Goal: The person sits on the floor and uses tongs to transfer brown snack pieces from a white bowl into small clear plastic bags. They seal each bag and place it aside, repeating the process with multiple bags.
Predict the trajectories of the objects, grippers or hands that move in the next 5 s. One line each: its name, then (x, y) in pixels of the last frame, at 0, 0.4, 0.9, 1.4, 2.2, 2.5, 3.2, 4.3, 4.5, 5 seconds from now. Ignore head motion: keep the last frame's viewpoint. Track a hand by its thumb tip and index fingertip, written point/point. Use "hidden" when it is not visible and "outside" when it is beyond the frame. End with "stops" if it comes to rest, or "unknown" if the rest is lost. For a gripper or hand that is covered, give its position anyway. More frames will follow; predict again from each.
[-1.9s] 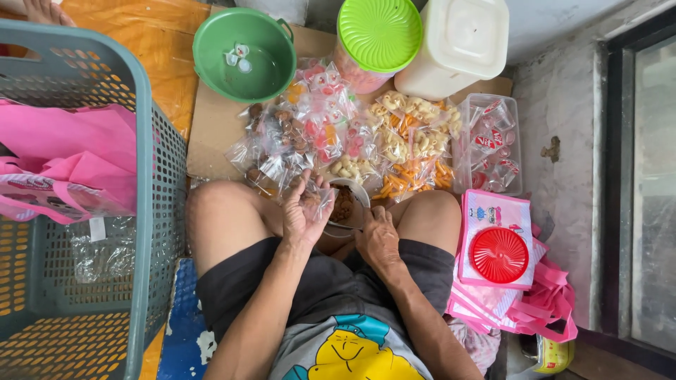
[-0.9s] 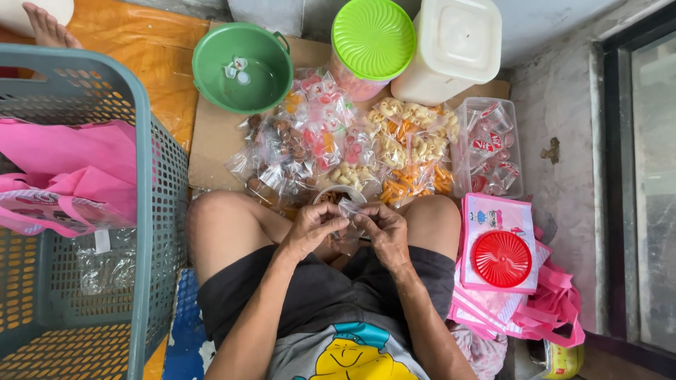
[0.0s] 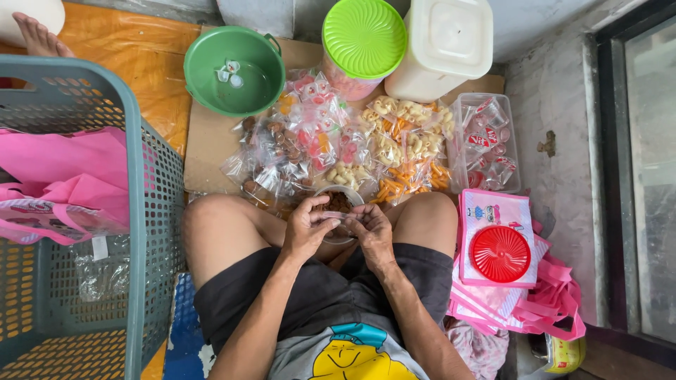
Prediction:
black and metal tongs: (353, 238) (353, 238) (353, 238) (353, 238) (353, 238) (353, 238) hidden (337, 228) (335, 230) (341, 231)
small clear plastic bag: (336, 220) (334, 223) (342, 220) (335, 223) (338, 223) (341, 223) (340, 225) (227, 169) (224, 170) (230, 172)
left hand: (340, 221)/(331, 199) (341, 222)/(331, 199) (338, 219)/(323, 197) (341, 224)/(329, 198) (341, 226)/(326, 207) (330, 218)/(316, 204) (328, 219)/(317, 215) (245, 168)/(247, 161) (252, 193)/(249, 191) (269, 191)/(262, 197)
right hand: (346, 219)/(352, 210) (345, 221)/(351, 212) (350, 219)/(358, 211) (344, 223)/(350, 217) (350, 222)/(360, 213) (353, 221)/(361, 210) (346, 227)/(353, 215) (343, 227)/(351, 219) (345, 228)/(354, 220) (351, 229)/(355, 224)

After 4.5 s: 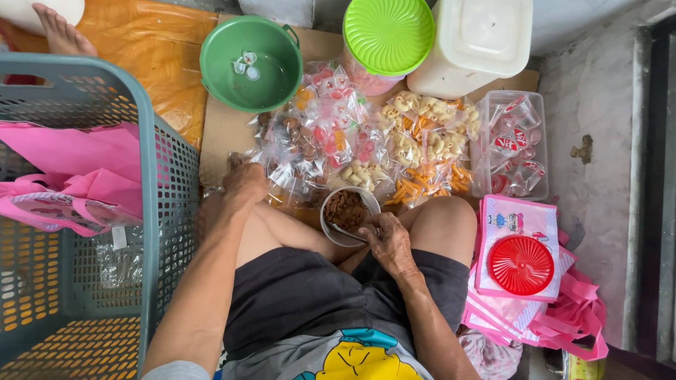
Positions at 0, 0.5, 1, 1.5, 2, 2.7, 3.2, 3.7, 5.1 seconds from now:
small clear plastic bag: hidden hidden (299, 196) (331, 231) (344, 245) (344, 240) (336, 241) (333, 237) (317, 230)
left hand: (266, 188)/(263, 185) (283, 188)/(275, 194) (288, 194)/(276, 191) (324, 231)/(299, 209) (350, 254)/(332, 237) (340, 238)/(327, 230) (332, 238)/(321, 230) (323, 241)/(315, 235) (335, 213)/(328, 217)
right hand: (358, 230)/(368, 222) (364, 231)/(369, 226) (358, 215)/(360, 208) (342, 235)/(346, 247) (337, 239)/(349, 256) (337, 250)/(340, 253) (332, 251)/(340, 259) (342, 241)/(346, 237) (362, 235)/(368, 218)

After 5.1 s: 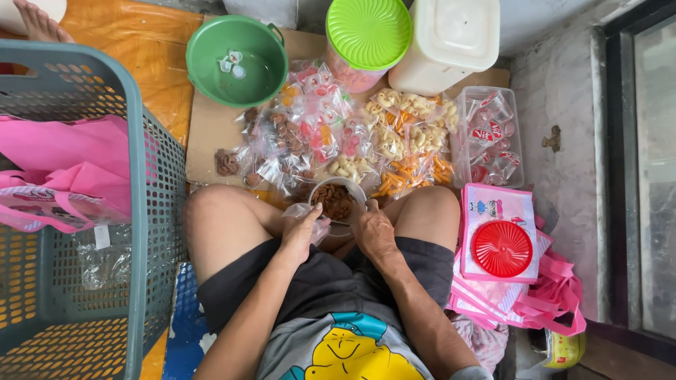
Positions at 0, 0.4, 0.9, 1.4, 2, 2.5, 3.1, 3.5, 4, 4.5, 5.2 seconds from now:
black and metal tongs: hidden (362, 194) (362, 192) (363, 192) (359, 212) (376, 219) (368, 208) (354, 214) (354, 213) (366, 213) (338, 219)
small clear plastic bag: (306, 221) (307, 211) (302, 210) (302, 210) (301, 208) (289, 201) (287, 201) (291, 204) (293, 203) (292, 203) (297, 204)
left hand: (323, 203)/(317, 209) (327, 198)/(318, 198) (312, 188)/(312, 195) (315, 189)/(311, 194) (309, 186)/(311, 192) (275, 180)/(289, 182) (276, 180)/(288, 181) (282, 179)/(290, 185) (283, 179)/(294, 186) (279, 180)/(293, 189) (278, 182)/(295, 193)
right hand: (351, 227)/(356, 210) (362, 208)/(364, 205) (358, 210)/(361, 205) (361, 206)/(364, 204) (364, 216)/(366, 210) (390, 228)/(389, 212) (380, 220)/(384, 201) (365, 226)/(363, 215) (363, 223)/(365, 220) (379, 226)/(378, 214) (355, 238)/(352, 218)

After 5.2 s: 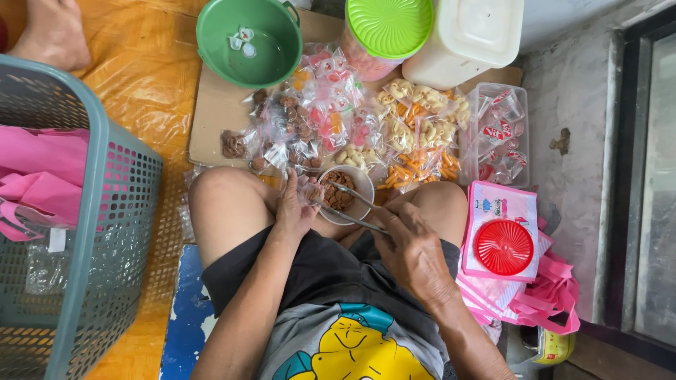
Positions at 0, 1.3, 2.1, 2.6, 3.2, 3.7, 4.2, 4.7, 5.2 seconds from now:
black and metal tongs: (356, 210) (381, 208) (357, 210) (355, 201) (365, 201) (354, 202) (353, 205) (353, 204) (380, 205)
right hand: (372, 230)/(370, 210) (392, 226)/(395, 207) (377, 231)/(376, 211) (362, 215)/(359, 202) (371, 213)/(372, 198) (355, 216)/(360, 200) (355, 215)/(360, 202) (359, 215)/(362, 204) (392, 219)/(395, 206)

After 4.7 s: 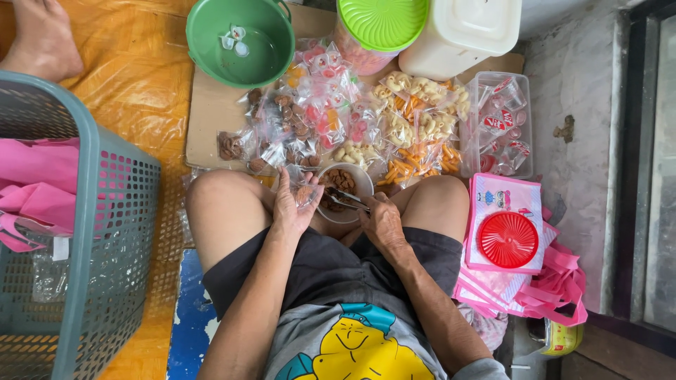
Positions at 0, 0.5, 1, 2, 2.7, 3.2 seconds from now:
black and metal tongs: (352, 201) (378, 202) (393, 204) (392, 198) (352, 195) (352, 196)
small clear plastic bag: (302, 190) (302, 190) (317, 183) (312, 188) (303, 193) (301, 193)
left hand: (279, 164)/(301, 171) (275, 164)/(298, 172) (284, 156)/(313, 165) (275, 158)/(309, 174) (276, 165)/(302, 179) (280, 168)/(304, 180)
right hand: (358, 212)/(360, 200) (390, 215)/(393, 202) (416, 222)/(414, 203) (407, 216)/(408, 197) (355, 206)/(362, 193) (363, 206)/(366, 196)

